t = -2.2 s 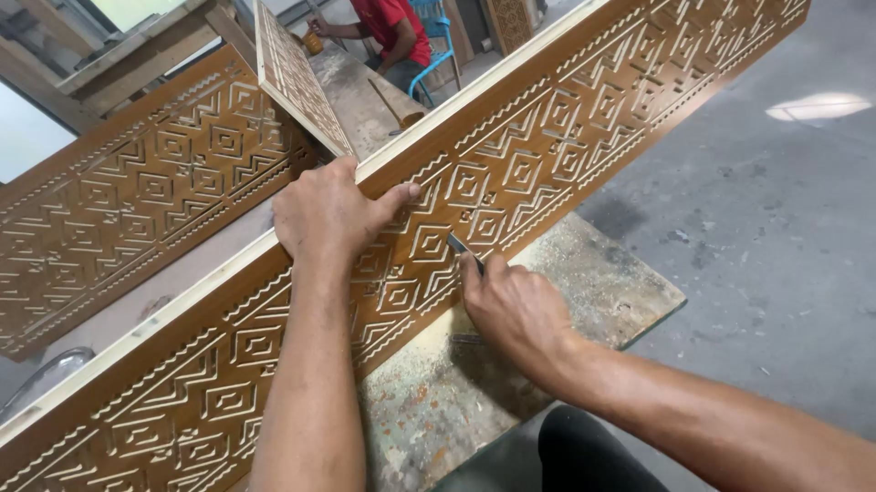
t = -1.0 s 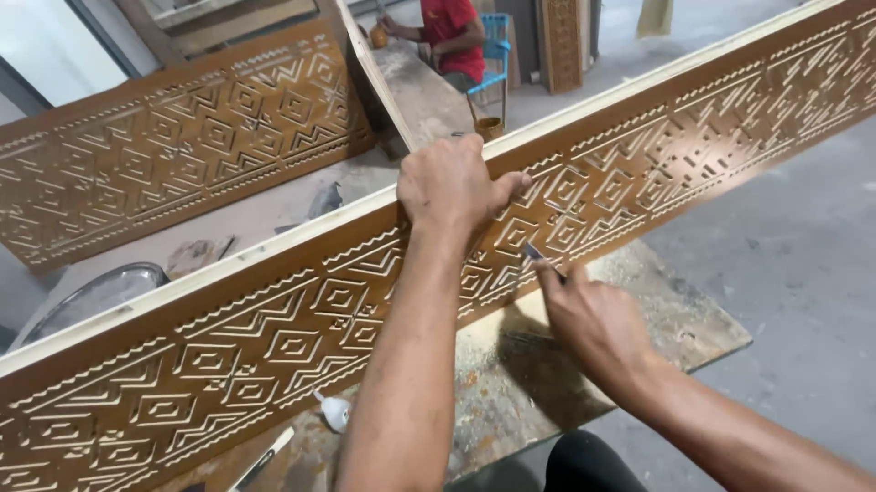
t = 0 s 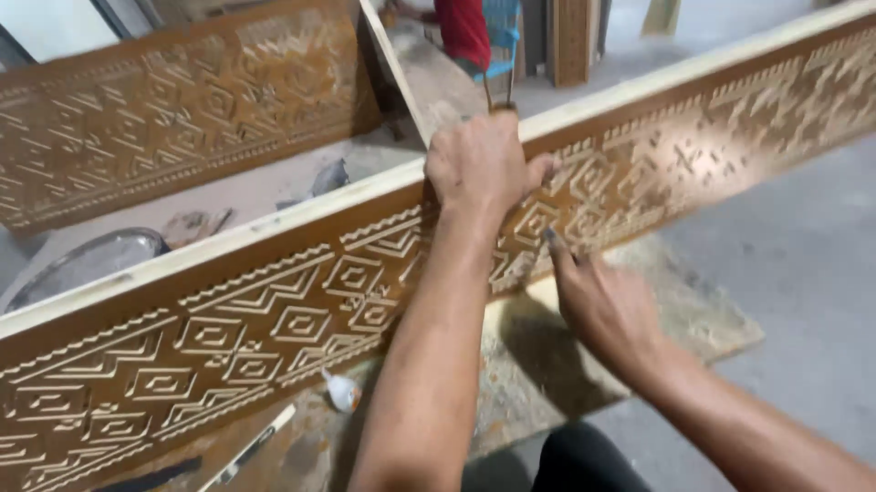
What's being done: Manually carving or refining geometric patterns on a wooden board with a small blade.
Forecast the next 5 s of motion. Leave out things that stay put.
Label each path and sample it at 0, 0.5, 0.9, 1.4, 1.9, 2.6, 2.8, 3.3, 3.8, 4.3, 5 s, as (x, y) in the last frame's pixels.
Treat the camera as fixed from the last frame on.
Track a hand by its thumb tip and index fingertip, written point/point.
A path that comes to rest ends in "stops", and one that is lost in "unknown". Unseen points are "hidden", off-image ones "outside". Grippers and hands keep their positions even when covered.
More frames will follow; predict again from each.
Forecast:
left hand: (559, 167)/(500, 154) (556, 167)/(494, 163) (558, 164)/(491, 164) (553, 163)/(487, 159) (556, 159)/(488, 160) (551, 154)/(488, 148) (554, 152)/(490, 149) (550, 159)/(484, 141) (552, 166)/(487, 155) stops
right hand: (579, 274)/(557, 233) (585, 302)/(557, 249) (580, 265)/(558, 225) (601, 258)/(565, 224) (577, 253)/(553, 226) (577, 270)/(564, 250) (588, 282)/(570, 245) (574, 243)/(560, 222) (575, 257)/(576, 249) (575, 241)/(582, 238) (556, 258)/(562, 249)

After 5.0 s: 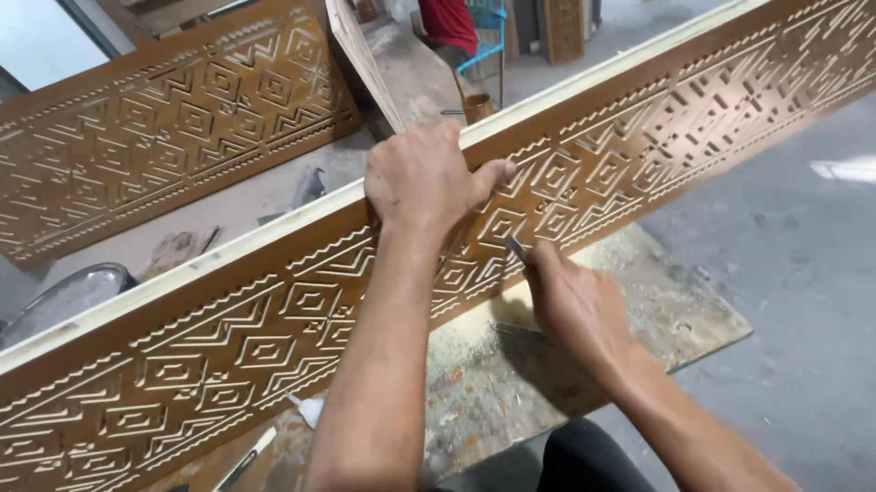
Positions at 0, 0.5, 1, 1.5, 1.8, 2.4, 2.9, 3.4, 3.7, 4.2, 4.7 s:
slim flat metal file blade: (521, 253) (517, 254) (524, 265) (535, 253) (601, 333) (579, 309) (545, 266) (515, 241) (512, 239) (527, 260) (540, 266)
left hand: (516, 178)/(446, 165) (516, 174)/(442, 168) (517, 177)/(444, 173) (518, 174)/(444, 171) (507, 179)/(429, 175) (515, 189)/(437, 188) (516, 175)/(441, 167) (518, 165)/(448, 159) (510, 163)/(446, 156) (511, 159)/(440, 161) (518, 161)/(449, 146)
right hand: (527, 268)/(533, 258) (550, 281)/(531, 261) (560, 300)/(540, 265) (578, 293)/(562, 265) (622, 373)/(621, 345) (606, 360)/(595, 324) (591, 321)/(562, 285) (549, 282)/(527, 248) (545, 275)/(521, 246) (583, 313)/(552, 277) (578, 308)/(559, 276)

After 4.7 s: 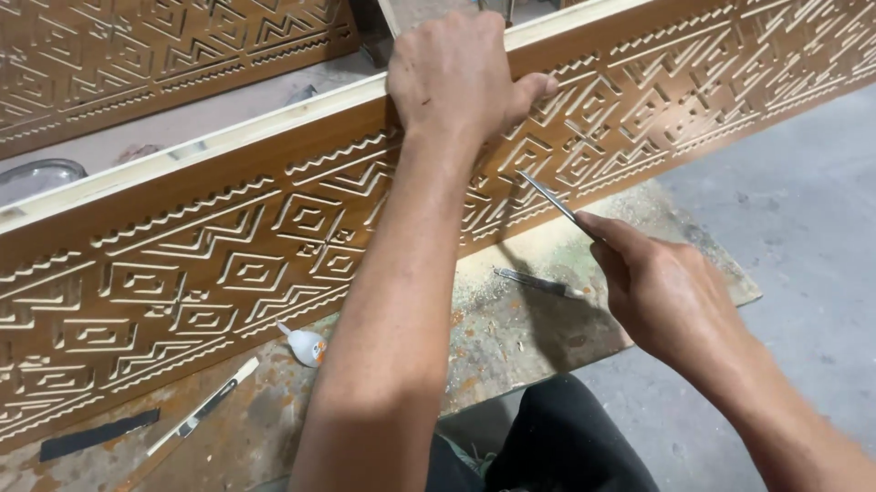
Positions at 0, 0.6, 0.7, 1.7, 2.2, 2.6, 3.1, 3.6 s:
slim flat metal file blade: (561, 206) (532, 189) (532, 197) (564, 203) (554, 201) (545, 204) (548, 201) (566, 193)
left hand: (550, 87)/(474, 63) (549, 88)/(472, 36) (547, 96)/(473, 67) (540, 95)/(461, 71) (544, 88)/(483, 80) (544, 78)/(487, 77) (549, 83)/(484, 75) (549, 79)/(486, 64)
right hand: (597, 254)/(580, 220) (571, 219)/(538, 190) (570, 240)/(545, 212) (599, 256)/(587, 223) (592, 250)/(582, 224) (569, 230)/(557, 211) (577, 236)/(568, 217) (606, 246)/(589, 222)

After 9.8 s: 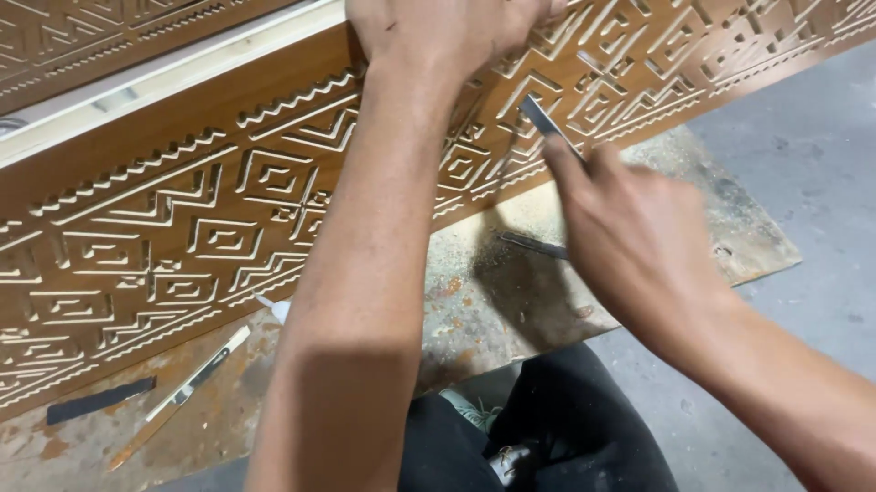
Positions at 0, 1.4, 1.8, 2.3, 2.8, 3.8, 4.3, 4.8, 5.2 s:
slim flat metal file blade: (550, 130) (577, 121) (555, 100) (615, 140) (545, 99) (616, 140) (565, 97) (567, 97) (594, 124)
left hand: outside/(495, 4) (551, 13)/outside (559, 13)/(476, 24) outside outside/(472, 0) outside outside outside outside
right hand: (589, 171)/(551, 129) (629, 186)/(612, 144) (609, 142)/(578, 108) (665, 198)/(660, 150) (598, 153)/(569, 103) (677, 221)/(652, 166) (616, 141)/(605, 111) (621, 125)/(618, 97) (641, 176)/(637, 140)

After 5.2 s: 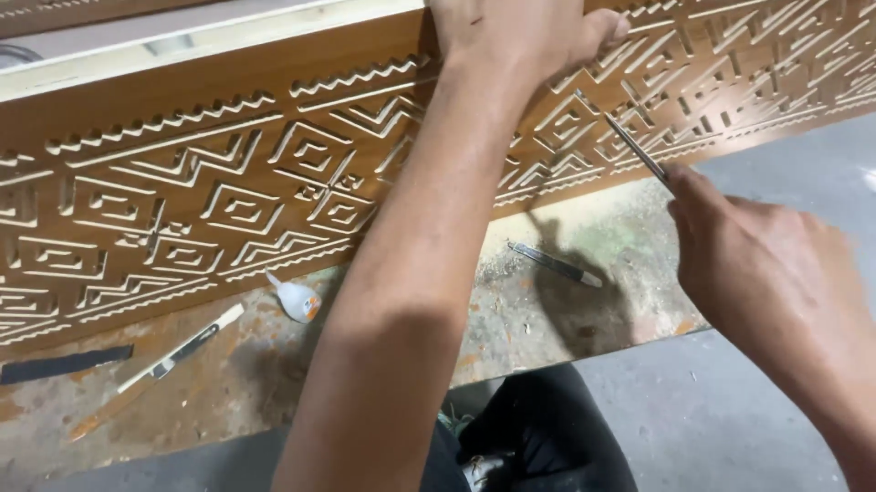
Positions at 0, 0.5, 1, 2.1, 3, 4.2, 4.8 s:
slim flat metal file blade: (641, 154) (606, 132) (603, 136) (637, 154) (596, 123) (595, 122) (625, 269)
right hand: (681, 210)/(677, 176) (671, 182)/(641, 140) (644, 172)/(632, 151) (682, 209)/(677, 181) (621, 161)/(617, 128) (613, 147)/(610, 134) (650, 315)/(648, 278)

